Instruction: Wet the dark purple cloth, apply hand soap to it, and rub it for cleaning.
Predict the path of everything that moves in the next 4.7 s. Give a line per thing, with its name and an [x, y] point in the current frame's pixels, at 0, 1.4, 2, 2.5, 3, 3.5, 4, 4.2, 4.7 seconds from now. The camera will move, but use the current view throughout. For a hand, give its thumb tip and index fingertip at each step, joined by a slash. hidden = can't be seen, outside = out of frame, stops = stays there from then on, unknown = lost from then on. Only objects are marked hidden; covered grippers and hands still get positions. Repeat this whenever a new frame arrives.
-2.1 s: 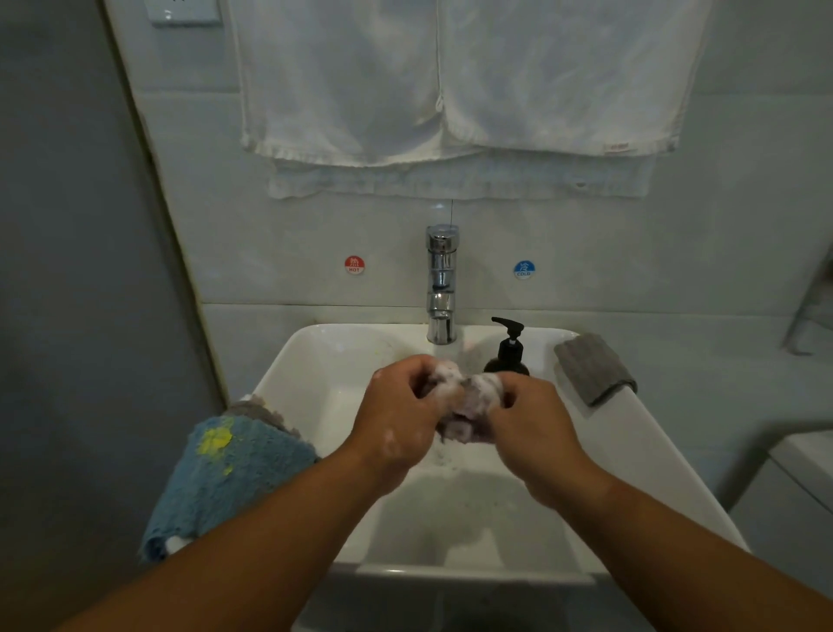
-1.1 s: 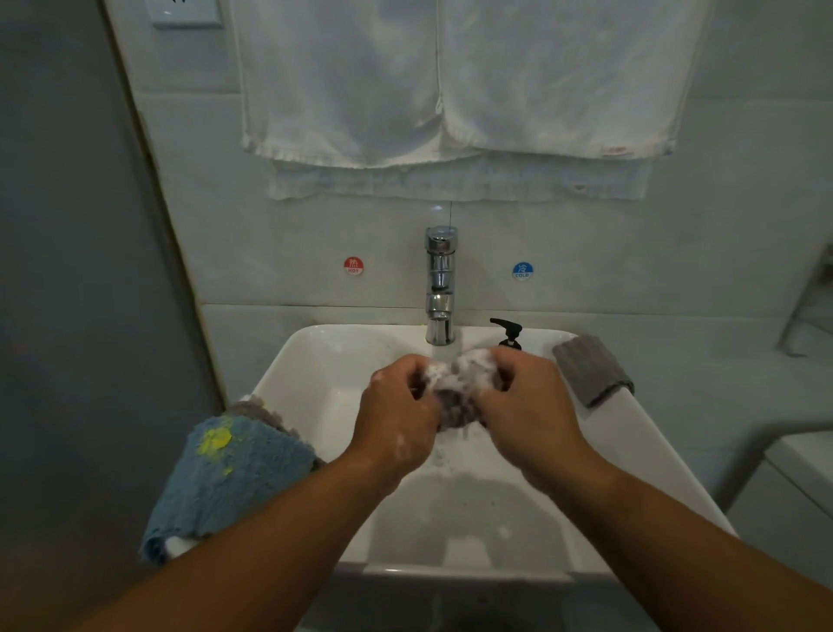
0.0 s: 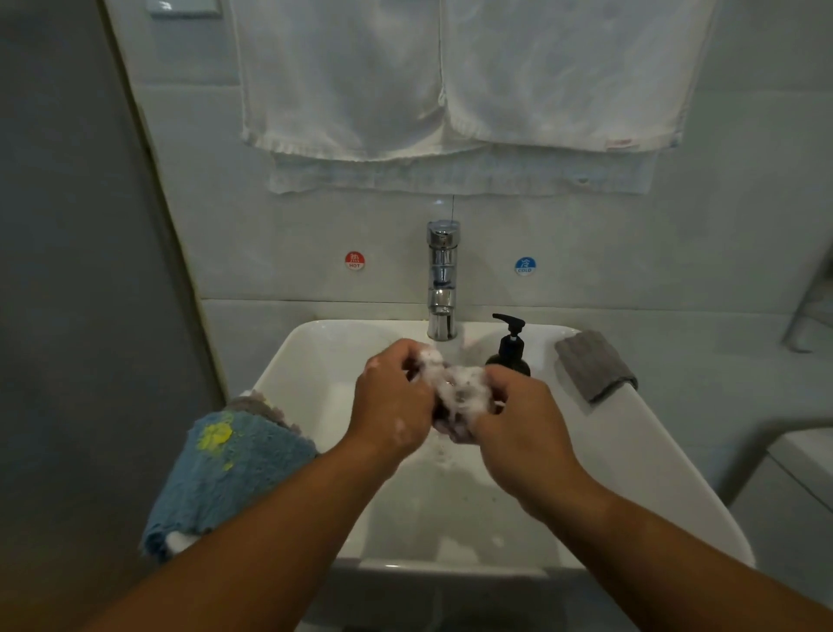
dark purple cloth: [457, 396] [471, 392] [464, 391] [445, 386] [444, 388] [443, 390] [449, 387] [444, 379] [419, 388]
left hand: [426, 369]/[438, 359] [453, 387]/[457, 387] [435, 356]/[446, 359] [449, 375]/[444, 358] [446, 375]/[443, 359] [448, 373]/[443, 360] [446, 371]/[443, 359] [437, 365]/[438, 356] [399, 370]/[410, 360]
right hand: [465, 405]/[452, 388] [493, 384]/[473, 357] [475, 396]/[458, 382] [470, 288]/[470, 269] [436, 228]/[437, 218] [436, 210]/[440, 205] [469, 297]/[482, 279] [453, 369]/[458, 356] [420, 378]/[415, 368]

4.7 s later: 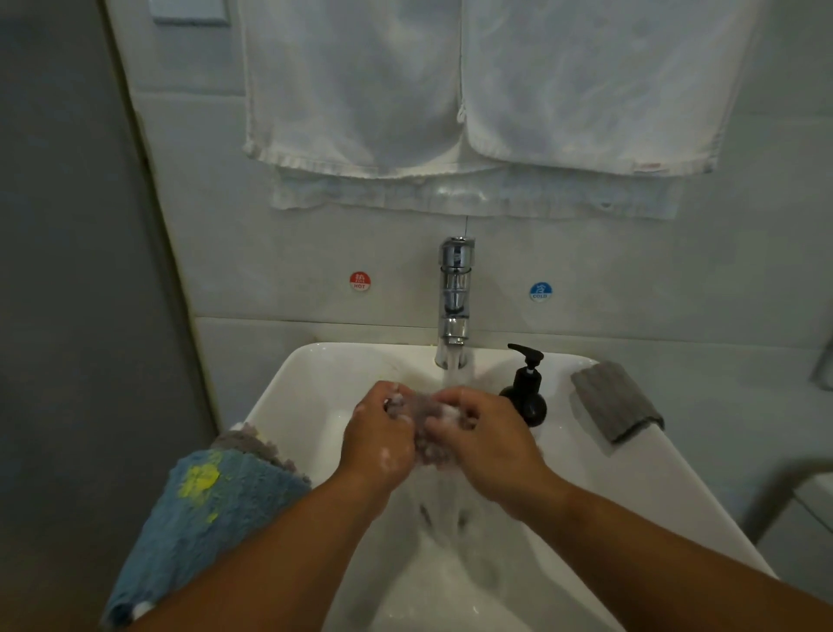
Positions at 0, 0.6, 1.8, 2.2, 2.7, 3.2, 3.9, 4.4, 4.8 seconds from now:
dark purple cloth: [428, 425] [462, 416] [445, 426] [448, 424] [450, 429] [455, 422] [450, 418] [449, 433] [446, 428]
left hand: [406, 403]/[418, 393] [449, 406]/[460, 390] [447, 406]/[461, 392] [424, 396]/[446, 388] [426, 396]/[432, 387] [437, 379]/[441, 386] [443, 396]/[444, 380] [438, 390]/[443, 396] [430, 392]/[434, 379]
right hand: [430, 415]/[425, 404] [471, 392]/[459, 391] [455, 395]/[442, 389] [466, 387]/[461, 378] [467, 386]/[455, 382] [461, 386]/[447, 383] [450, 393]/[448, 364] [450, 379]/[443, 391] [449, 394]/[441, 384]

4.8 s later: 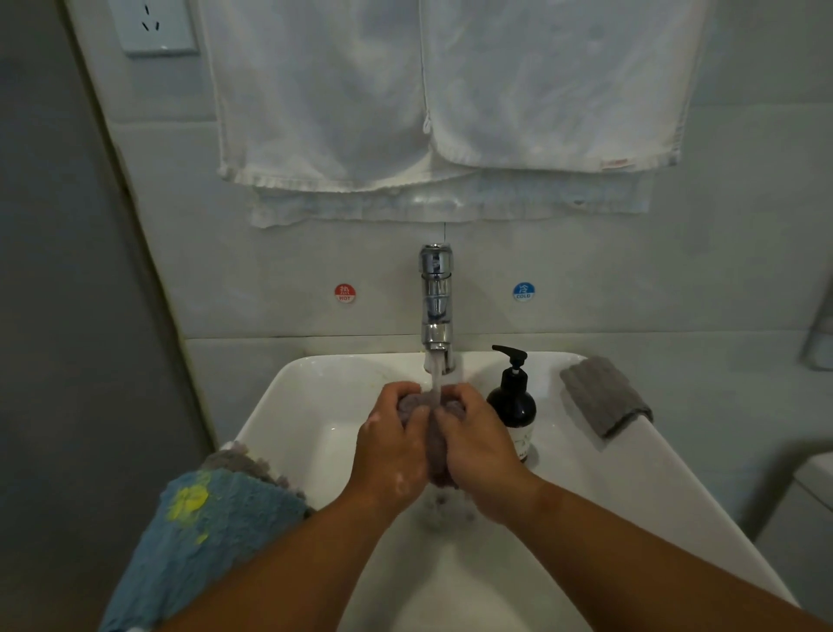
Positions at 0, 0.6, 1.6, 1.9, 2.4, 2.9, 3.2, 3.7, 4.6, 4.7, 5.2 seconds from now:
dark purple cloth: [435, 433] [434, 430] [431, 422] [440, 440] [436, 428] [436, 420] [433, 435] [435, 427] [427, 418] [431, 414] [432, 432]
left hand: [417, 398]/[420, 384] [410, 409]/[411, 393] [429, 415]/[429, 392] [443, 411]/[442, 415] [421, 393]/[434, 400] [422, 403]/[429, 389] [409, 386]/[421, 399] [419, 396]/[422, 396] [409, 397]/[418, 391] [424, 413]/[427, 388] [409, 383]/[426, 398]
right hand: [436, 399]/[427, 389] [430, 416]/[426, 393] [434, 402]/[428, 385] [449, 379]/[426, 414] [434, 391]/[421, 404] [435, 393]/[425, 392] [431, 390]/[420, 399] [432, 393]/[424, 393] [419, 424]/[417, 397] [427, 416]/[422, 389] [433, 384]/[414, 404]

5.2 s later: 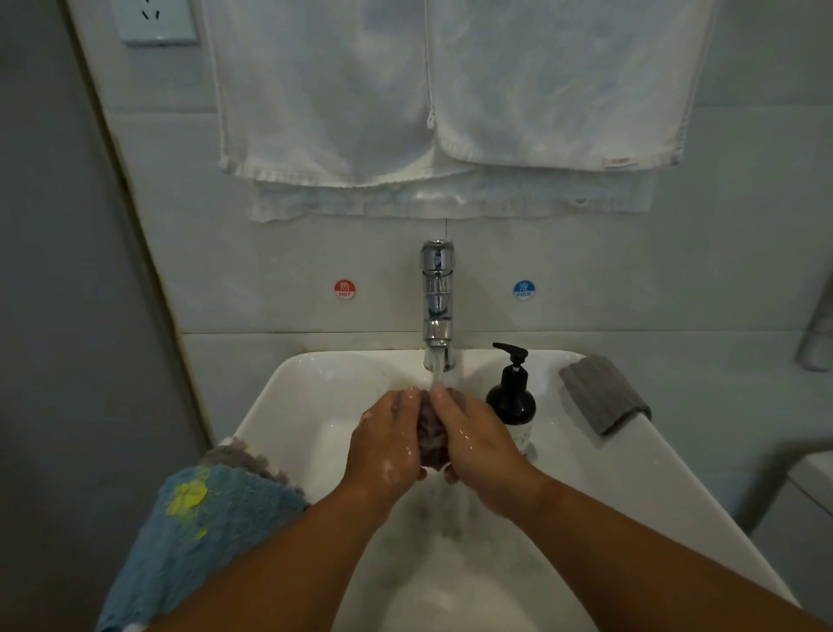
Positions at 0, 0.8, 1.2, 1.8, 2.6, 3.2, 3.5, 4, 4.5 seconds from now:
dark purple cloth: [432, 429] [433, 429] [433, 417] [433, 415] [430, 415] [439, 416] [430, 409] [437, 411] [436, 437]
left hand: [410, 380]/[427, 395] [405, 379]/[431, 407] [420, 393]/[425, 396] [431, 396]/[429, 388] [413, 385]/[421, 387] [417, 397]/[430, 379] [412, 395]/[421, 381] [420, 399]/[426, 382] [415, 373]/[443, 407]
right hand: [434, 381]/[414, 401] [440, 376]/[421, 406] [430, 398]/[424, 401] [430, 401]/[424, 391] [423, 398]/[416, 388] [462, 371]/[446, 379] [417, 416]/[419, 382] [445, 387]/[440, 381] [436, 376]/[414, 407]

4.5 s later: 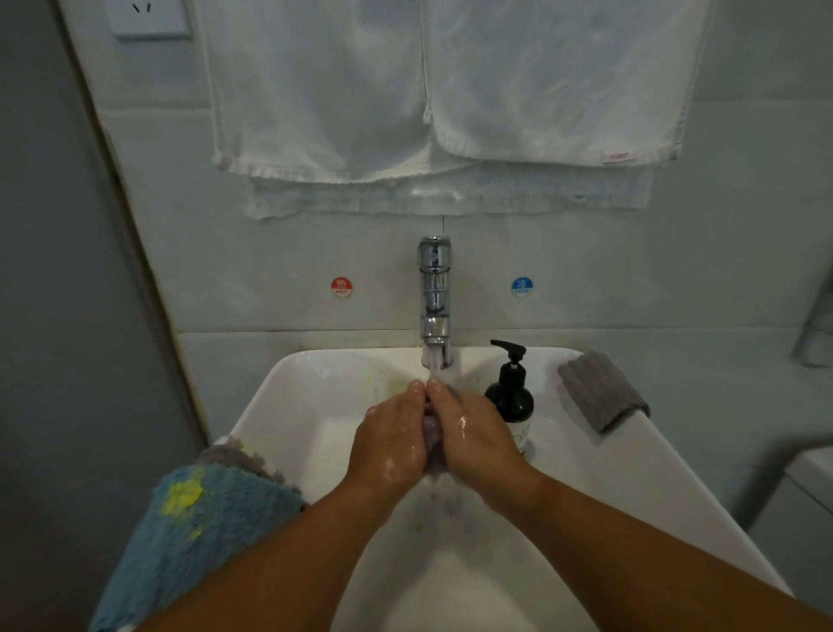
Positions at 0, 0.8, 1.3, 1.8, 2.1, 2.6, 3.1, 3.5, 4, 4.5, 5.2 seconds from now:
dark purple cloth: [433, 435] [431, 420] [432, 415] [437, 401] [438, 411] [437, 425] [435, 412] [436, 411] [432, 408] [433, 414] [435, 421]
left hand: [412, 371]/[440, 405] [418, 388]/[429, 395] [422, 398]/[421, 372] [419, 396]/[422, 353] [418, 371]/[430, 370] [413, 367]/[439, 392] [416, 375]/[429, 380] [417, 380]/[426, 369] [403, 374]/[413, 383] [417, 386]/[427, 383] [416, 377]/[432, 387]
right hand: [433, 374]/[411, 405] [432, 385]/[422, 390] [435, 391]/[430, 381] [444, 367]/[427, 374] [433, 379]/[423, 368] [442, 361]/[419, 398] [432, 373]/[418, 380] [440, 377]/[431, 380] [418, 401]/[416, 378] [441, 368]/[429, 380] [433, 376]/[422, 383]

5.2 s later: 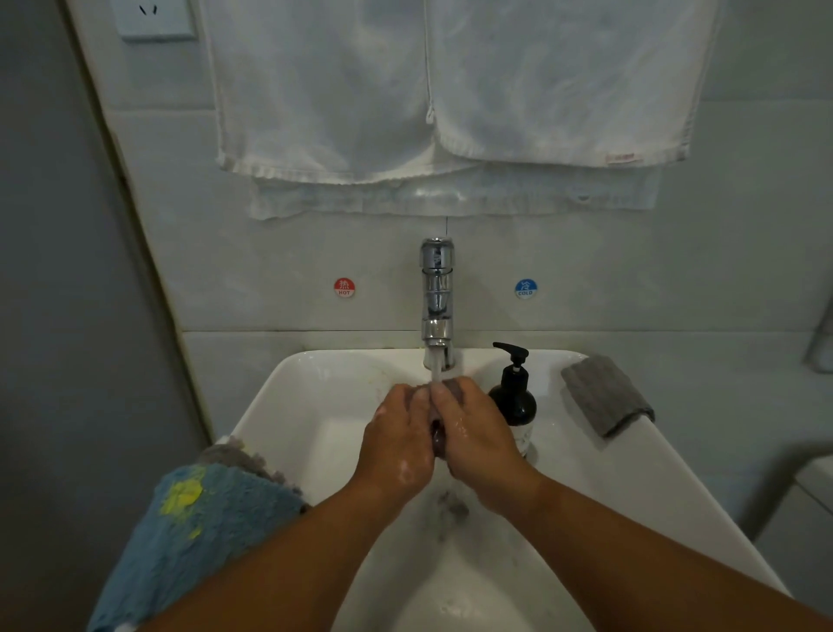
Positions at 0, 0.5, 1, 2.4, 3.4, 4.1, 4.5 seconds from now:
dark purple cloth: [436, 424] [439, 424] [439, 415] [441, 394] hidden hidden hidden
left hand: [417, 379]/[434, 390] [418, 387]/[436, 392] [433, 411]/[438, 394] [412, 354]/[422, 349] [434, 398]/[442, 411] [429, 394]/[437, 407] [430, 395]/[440, 419]
right hand: [434, 378]/[423, 385] [444, 379]/[432, 393] [448, 426]/[431, 394] [426, 377]/[428, 333] [447, 388]/[428, 421] [439, 391]/[425, 415] [442, 391]/[426, 423]

